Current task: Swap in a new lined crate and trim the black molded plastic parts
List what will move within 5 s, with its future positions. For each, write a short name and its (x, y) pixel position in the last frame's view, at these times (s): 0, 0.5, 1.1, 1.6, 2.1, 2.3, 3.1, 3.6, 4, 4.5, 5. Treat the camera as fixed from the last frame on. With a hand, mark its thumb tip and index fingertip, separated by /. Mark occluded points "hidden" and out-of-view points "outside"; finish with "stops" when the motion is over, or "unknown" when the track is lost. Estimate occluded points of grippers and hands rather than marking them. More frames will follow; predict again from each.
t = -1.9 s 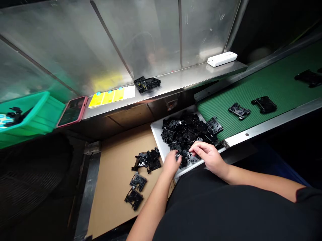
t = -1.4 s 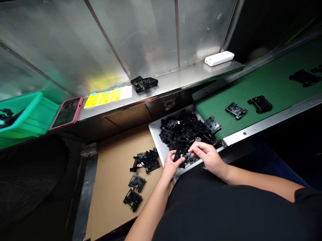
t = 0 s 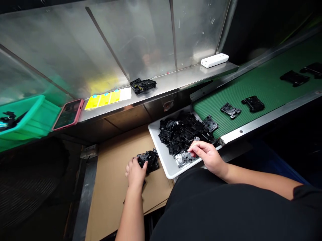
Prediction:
black molded plastic part: hidden (188, 157) (171, 163) (171, 172) (172, 172) (166, 168) (148, 160) (148, 160) (148, 160) hidden hidden
black molded plastic part: hidden hidden hidden hidden hidden hidden (176, 146) (167, 165) (169, 170) (155, 165) (165, 163)
left hand: (147, 159)/(142, 157) (192, 163)/(191, 155) (169, 157)/(172, 149) (159, 158)/(172, 153) (160, 159)/(172, 154) (153, 158)/(162, 152) (179, 154)/(175, 142) (157, 154)/(170, 148) (157, 157)/(171, 149) (138, 157)/(152, 147) (154, 152)/(166, 145)
right hand: (193, 148)/(189, 153) (192, 148)/(188, 153) (194, 144)/(191, 148) (189, 147)/(186, 152) (188, 149)/(185, 153) (188, 148)/(185, 153) (192, 147)/(189, 152) (189, 146)/(186, 151) (189, 148)/(186, 152) (187, 151)/(184, 156) (170, 169)/(166, 173)

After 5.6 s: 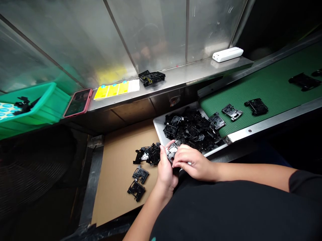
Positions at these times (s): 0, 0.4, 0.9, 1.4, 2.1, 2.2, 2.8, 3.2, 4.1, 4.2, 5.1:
black molded plastic part: (174, 157) (175, 156) (165, 155) (156, 153) (156, 153) (156, 153) (156, 153) (156, 153) hidden hidden hidden
black molded plastic part: hidden hidden hidden (183, 146) (182, 154) (182, 160) (184, 171) (184, 171) (155, 152) stops
left hand: (163, 146)/(174, 142) (163, 145)/(174, 141) (158, 144)/(161, 140) (181, 153)/(180, 143) (175, 147)/(182, 144) (171, 148)/(181, 145) (167, 152)/(187, 149) (167, 151)/(188, 152) (160, 150)/(150, 144) (156, 150)/(146, 143) (182, 166)/(185, 154)
right hand: (175, 165)/(174, 171) (182, 156)/(177, 162) (194, 144)/(189, 149) (195, 143)/(191, 148) (198, 140)/(194, 146) (197, 141)/(193, 146) (191, 152)/(188, 158) (189, 152)/(186, 158) (196, 138)/(191, 143) (195, 141)/(191, 146) (201, 140)/(197, 145)

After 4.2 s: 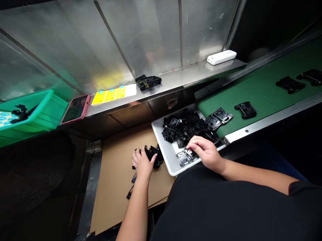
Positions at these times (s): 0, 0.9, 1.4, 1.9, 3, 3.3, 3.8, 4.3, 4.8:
black molded plastic part: (184, 158) (179, 161) (173, 168) (177, 160) (146, 152) (141, 156) stops
black molded plastic part: hidden hidden hidden hidden (193, 152) (193, 152) (195, 150) (189, 156) (184, 161)
left hand: (154, 153)/(144, 147) (181, 168)/(184, 156) (174, 180)/(178, 163) (167, 149)/(182, 146) (151, 148)/(140, 142) (178, 147)/(178, 143) (195, 150)/(196, 146) (183, 153)/(189, 149) (174, 150)/(187, 146)
right hand: (191, 144)/(187, 149) (198, 142)/(194, 147) (196, 141)/(193, 146) (191, 144)/(188, 150) (201, 143)/(196, 147) (206, 142)/(201, 146) (208, 143)/(204, 147) (197, 143)/(194, 147) (191, 146)/(188, 152)

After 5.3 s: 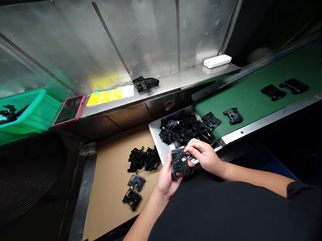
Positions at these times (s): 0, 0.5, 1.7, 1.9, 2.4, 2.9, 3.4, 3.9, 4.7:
black molded plastic part: (182, 163) (182, 164) (151, 158) (151, 158) hidden hidden hidden hidden hidden
black molded plastic part: hidden hidden (194, 155) (192, 154) (183, 162) (183, 156) (176, 164) (179, 165) (178, 166)
left hand: (171, 152)/(184, 149) (173, 153)/(184, 150) (192, 151)/(187, 152) (193, 153)/(188, 152) (175, 150)/(179, 155) (175, 155)/(177, 148) (172, 153)/(177, 150) (169, 152)/(178, 151) (169, 150)/(179, 151)
right hand: (188, 149)/(185, 154) (187, 150)/(184, 155) (203, 139)/(198, 142) (203, 141)/(199, 144) (194, 146)/(191, 151) (188, 150)/(186, 155) (187, 157)/(185, 163) (179, 171)/(177, 174) (177, 169)/(175, 175)

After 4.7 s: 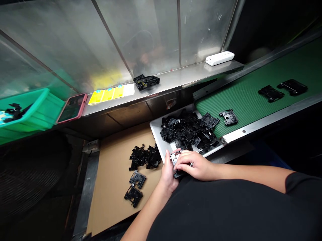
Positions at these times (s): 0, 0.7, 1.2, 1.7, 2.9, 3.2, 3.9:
black molded plastic part: (178, 164) (179, 166) (147, 149) (139, 154) (139, 154) hidden hidden
black molded plastic part: (168, 134) (168, 134) (168, 134) (167, 134) (164, 159) (146, 151) (147, 156)
left hand: (169, 149)/(179, 150) (171, 150)/(181, 152) (151, 144)/(143, 139) (170, 138)/(169, 135) (160, 148)/(165, 145) (155, 148)/(148, 141) (186, 151)/(185, 145)
right hand: (177, 167)/(175, 173) (176, 171)/(176, 176) (196, 149)/(191, 152) (195, 152)/(191, 156) (188, 146)/(184, 150) (196, 142)/(192, 146) (198, 143)/(194, 147)

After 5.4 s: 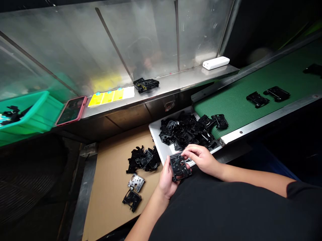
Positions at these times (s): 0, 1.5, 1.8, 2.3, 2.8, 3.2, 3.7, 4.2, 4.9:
black molded plastic part: (180, 167) (148, 146) stops
black molded plastic part: (185, 156) (185, 156) (185, 155) (184, 155) (183, 156) (183, 159) (184, 159) (184, 165) (189, 160)
small trimming blade: (183, 157) hidden hidden hidden (184, 153) (183, 156) (183, 157) (183, 161) (192, 153)
left hand: (172, 155)/(182, 154) (179, 156)/(178, 147) (185, 155)/(180, 151) (185, 161)/(183, 158) (170, 152)/(182, 151) (173, 154)/(183, 151) (174, 155)/(183, 152) (174, 156)/(185, 156) (175, 155)/(185, 156)
right hand: (185, 153)/(182, 158) (194, 145)/(190, 150) (193, 145)/(190, 149) (193, 144)/(190, 148) (187, 149)/(185, 154) (185, 152)/(184, 157) (184, 153)/(184, 158) (185, 159)/(183, 166) (195, 152)/(191, 155)

